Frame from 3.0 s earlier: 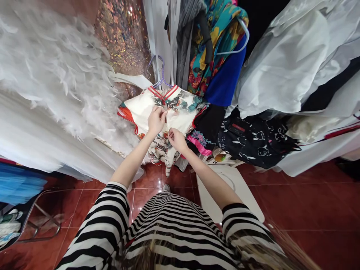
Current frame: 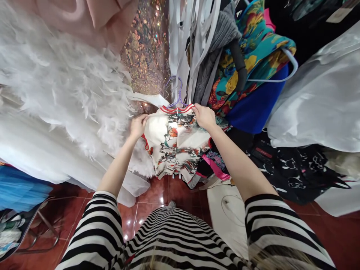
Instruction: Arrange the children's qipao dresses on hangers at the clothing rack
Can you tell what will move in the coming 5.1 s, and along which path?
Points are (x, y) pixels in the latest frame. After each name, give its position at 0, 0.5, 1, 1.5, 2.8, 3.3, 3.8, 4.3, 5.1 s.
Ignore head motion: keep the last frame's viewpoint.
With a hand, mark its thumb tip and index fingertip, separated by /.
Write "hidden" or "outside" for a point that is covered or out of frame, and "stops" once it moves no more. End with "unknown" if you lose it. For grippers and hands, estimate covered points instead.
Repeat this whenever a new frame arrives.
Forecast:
right hand: (190, 108)/(190, 112) (192, 112)/(196, 117) (203, 116)/(206, 123) (202, 116)/(207, 121) (216, 116)/(216, 126) (220, 107)/(216, 120) (207, 118)/(208, 115) (206, 118)/(209, 112) (206, 119)/(209, 116)

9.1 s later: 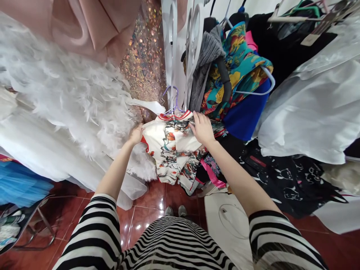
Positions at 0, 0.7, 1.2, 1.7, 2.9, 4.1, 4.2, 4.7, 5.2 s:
white floral qipao with red trim on purple hanger: (175, 146) (173, 147) (180, 143) (182, 144) (177, 142) (177, 156) (173, 162) (143, 206) (135, 189)
left hand: (143, 128)/(143, 126) (134, 141)/(134, 134) (154, 135)/(159, 132) (160, 134)/(165, 132) (184, 86)/(188, 80) (185, 109)/(181, 118) (178, 113)/(175, 122) (145, 149)/(140, 155) (106, 119)/(108, 127)
right hand: (190, 124)/(189, 114) (194, 117)/(194, 121) (204, 112)/(202, 116) (211, 109)/(208, 110) (193, 117)/(182, 116) (184, 134)/(178, 133) (187, 132)/(182, 126) (155, 136)/(141, 127) (159, 147)/(163, 150)

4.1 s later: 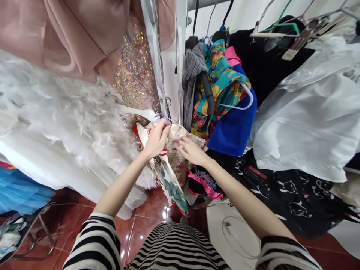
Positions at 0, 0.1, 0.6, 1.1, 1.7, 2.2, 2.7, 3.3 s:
white floral qipao with red trim on purple hanger: (164, 171) (159, 178) (116, 230) (122, 205) (162, 169) (167, 153) (168, 155) (164, 157)
left hand: (171, 124)/(169, 132) (162, 129)/(162, 136) (119, 172)/(121, 174) (91, 137)/(95, 144) (132, 94)/(132, 101) (148, 83)/(146, 85) (155, 104)/(157, 102) (141, 132)/(144, 131)
right hand: (176, 146)/(170, 144) (180, 143)/(175, 137) (147, 148)/(134, 139) (150, 160)/(155, 162) (195, 129)/(193, 133) (204, 121)/(200, 127) (203, 134)/(200, 136) (173, 125)/(173, 126)

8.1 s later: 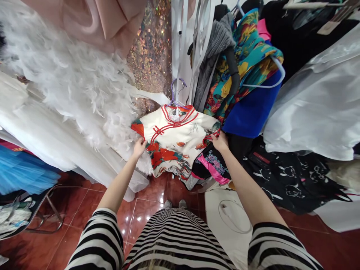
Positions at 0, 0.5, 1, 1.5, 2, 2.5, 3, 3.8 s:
left hand: (147, 141)/(144, 143) (146, 143)/(144, 144) (146, 148)/(147, 144) (154, 165)/(154, 162) (155, 168)/(154, 161) (153, 158)/(155, 152) (152, 164)/(155, 157) (152, 158)/(155, 152)
right hand: (207, 134)/(210, 130) (206, 134)/(210, 133) (206, 140)/(212, 134) (198, 163)/(193, 163) (197, 166)/(192, 161) (199, 155)/(190, 152) (192, 161)/(187, 169) (172, 154)/(171, 153)

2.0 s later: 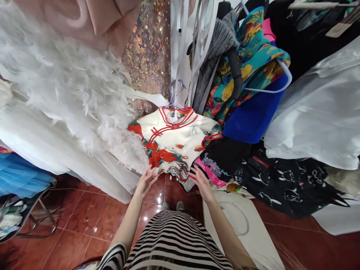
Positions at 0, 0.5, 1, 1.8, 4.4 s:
left hand: (152, 173)/(151, 165) (151, 163)/(153, 156) (149, 168)/(152, 161) (149, 162)/(152, 156) (174, 177)/(174, 172)
right hand: (195, 171)/(191, 165) (198, 160)/(188, 156) (191, 167)/(186, 175) (170, 159)/(169, 157) (182, 156)/(181, 148)

